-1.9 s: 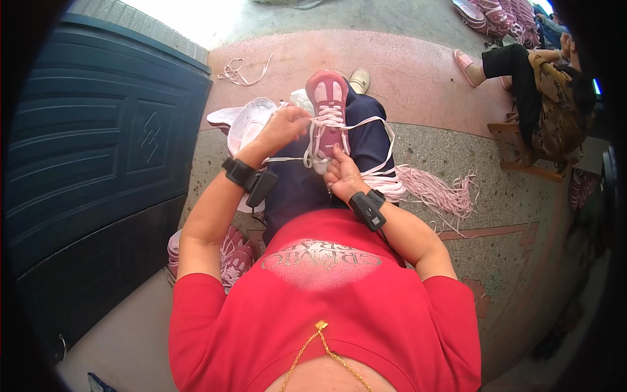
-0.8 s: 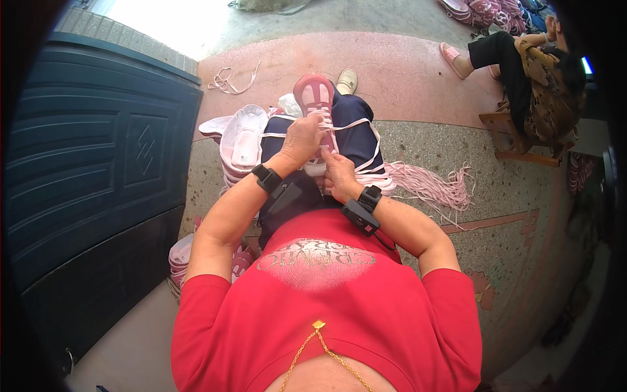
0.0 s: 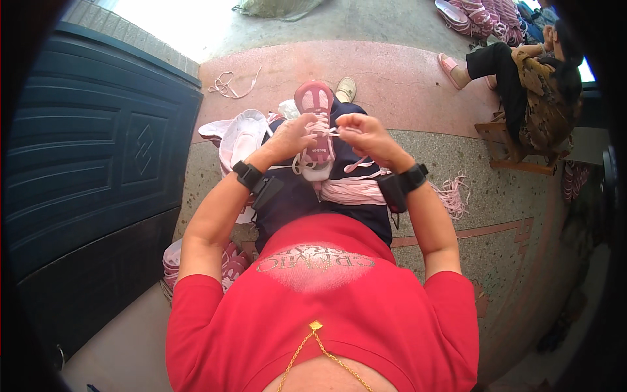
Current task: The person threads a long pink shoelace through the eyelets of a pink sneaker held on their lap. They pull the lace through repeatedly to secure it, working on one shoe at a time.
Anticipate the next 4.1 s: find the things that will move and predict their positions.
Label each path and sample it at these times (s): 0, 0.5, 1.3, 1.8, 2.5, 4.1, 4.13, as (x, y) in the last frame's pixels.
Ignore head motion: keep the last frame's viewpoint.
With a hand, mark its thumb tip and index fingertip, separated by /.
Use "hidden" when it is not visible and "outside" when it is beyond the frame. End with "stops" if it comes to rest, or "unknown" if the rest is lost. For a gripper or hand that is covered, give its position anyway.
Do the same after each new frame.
left hand: (314, 140)/(315, 121) (311, 160)/(311, 154) (316, 164)/(316, 161) (303, 130)/(304, 119) (206, 115)/(208, 102) (313, 125)/(313, 122) (316, 126)/(316, 123)
right hand: (341, 130)/(336, 129) (336, 128)/(339, 137) (326, 133)/(326, 130) (322, 135)/(319, 132) (417, 117)/(414, 114) (331, 132)/(331, 118) (331, 132)/(331, 118)

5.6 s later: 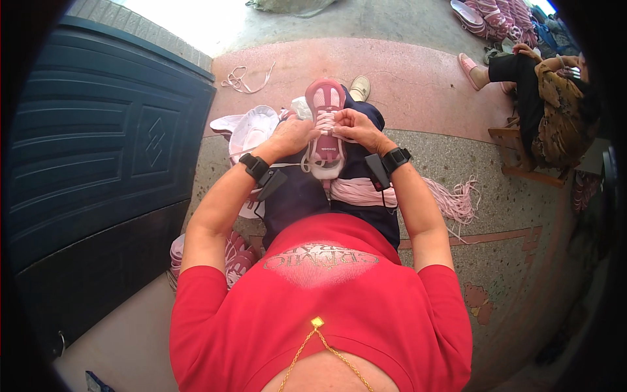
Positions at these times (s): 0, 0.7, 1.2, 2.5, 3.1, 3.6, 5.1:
pale pink shoelace: (326, 123) (328, 123) (321, 124) (324, 123) (325, 123) (323, 123) (348, 122)
left hand: (315, 134)/(308, 133) (312, 134)/(312, 122) (266, 95)/(271, 97) (236, 123)/(238, 126) (211, 100)/(214, 94) (303, 133)/(301, 134) (344, 117)/(337, 119)
right hand: (334, 128)/(334, 120) (348, 138)/(345, 132) (387, 83)/(375, 76) (352, 155)/(352, 151) (350, 145)/(350, 147) (343, 135)/(341, 133) (340, 141)/(344, 142)

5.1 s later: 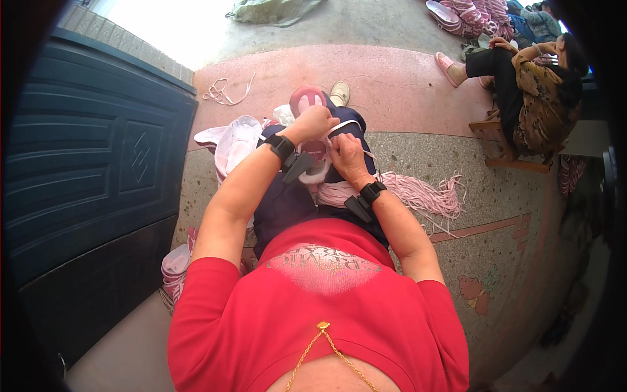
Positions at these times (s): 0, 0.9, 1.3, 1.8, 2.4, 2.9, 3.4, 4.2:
pale pink shoelace: (338, 127) (333, 132) (322, 136) (312, 132) (312, 126) (296, 139) (306, 129) (312, 131)
left hand: (334, 122)/(327, 125) (339, 120)/(335, 116) (303, 111)/(305, 106) (300, 132)/(303, 121) (291, 129)/(292, 122) (307, 127)/(307, 122) (297, 103)/(307, 105) (295, 146)/(298, 149)
right hand: (331, 146)/(336, 147) (373, 112)/(375, 112) (577, 128)/(568, 118) (457, 90)/(448, 96) (309, 146)/(310, 141) (494, 32)/(504, 64) (520, 26)/(511, 31) (335, 141)/(335, 140)

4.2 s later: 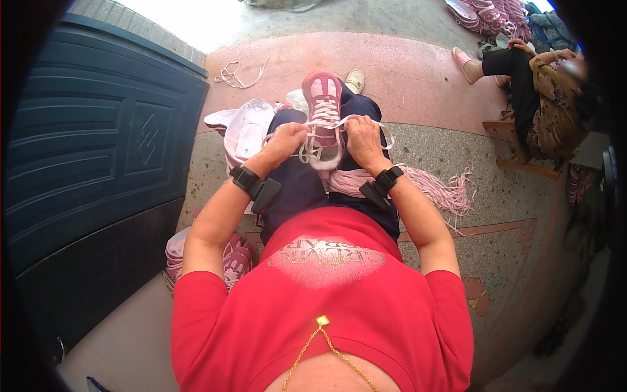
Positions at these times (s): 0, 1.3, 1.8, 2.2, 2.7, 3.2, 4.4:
left hand: (306, 132)/(309, 134) (315, 130)/(305, 129) (304, 118)/(302, 107) (306, 111)/(310, 93) (305, 112)/(301, 98) (302, 111)/(300, 98) (279, 113)/(281, 116)
right hand: (348, 128)/(348, 127) (337, 131)/(346, 128) (343, 132)/(340, 125) (342, 119)/(337, 115) (433, 52)/(420, 51) (316, 129)/(320, 131) (351, 135)/(353, 139)

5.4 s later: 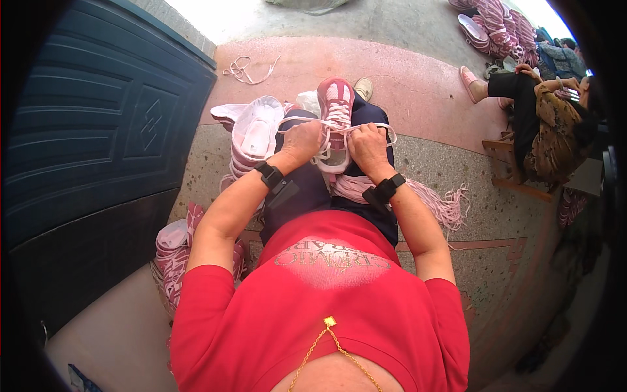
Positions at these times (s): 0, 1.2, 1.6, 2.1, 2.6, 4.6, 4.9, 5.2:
pink sneaker upper: (335, 123) (324, 113) (324, 113) (324, 113) (324, 113) hidden hidden hidden
pink sneaker upper: (257, 128) (257, 128) (259, 126) (229, 112) (314, 148) (333, 112) (336, 115) (335, 122)
left hand: (319, 130)/(315, 131) (337, 100)/(335, 100) (243, 126)/(231, 121) (197, 119)/(195, 123) (259, 122)/(263, 115) (327, 164)/(339, 151) (326, 169)/(336, 156) (320, 141)/(310, 133)
right hand: (351, 138)/(355, 138) (347, 98)/(350, 92) (396, 123)/(400, 115) (275, 129)/(272, 128) (355, 126)/(338, 119) (345, 138)/(354, 133) (348, 145)/(353, 146) (350, 145)/(354, 146)

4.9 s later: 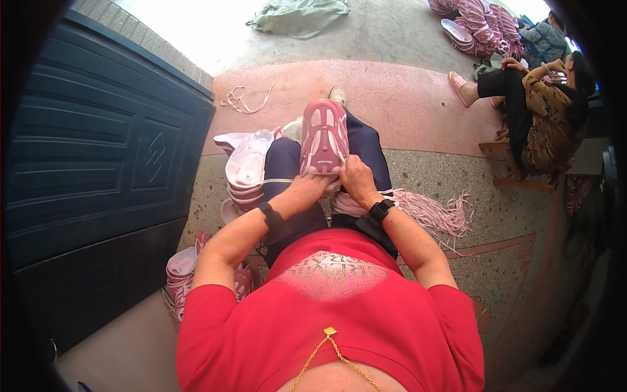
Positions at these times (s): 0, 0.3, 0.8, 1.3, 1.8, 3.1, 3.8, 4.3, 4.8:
pale pink shoelace: hidden hidden hidden (370, 173) (332, 172) (326, 131) (324, 123) (323, 134) (307, 139)
left hand: (322, 190)/(330, 176) (314, 163)/(304, 156) (316, 163)/(311, 161) (368, 185)/(369, 177) (296, 161)/(296, 165) (318, 133)/(318, 126) (318, 131)/(319, 121) (107, 188)/(109, 182) (107, 222)/(110, 225)
right hand: (340, 165)/(346, 165) (343, 164)/(347, 164) (361, 168)/(360, 163) (376, 174)/(375, 173) (376, 176)/(377, 173) (331, 133)/(335, 135) (325, 131)/(326, 125) (487, 165)/(483, 162) (580, 269)/(579, 273)

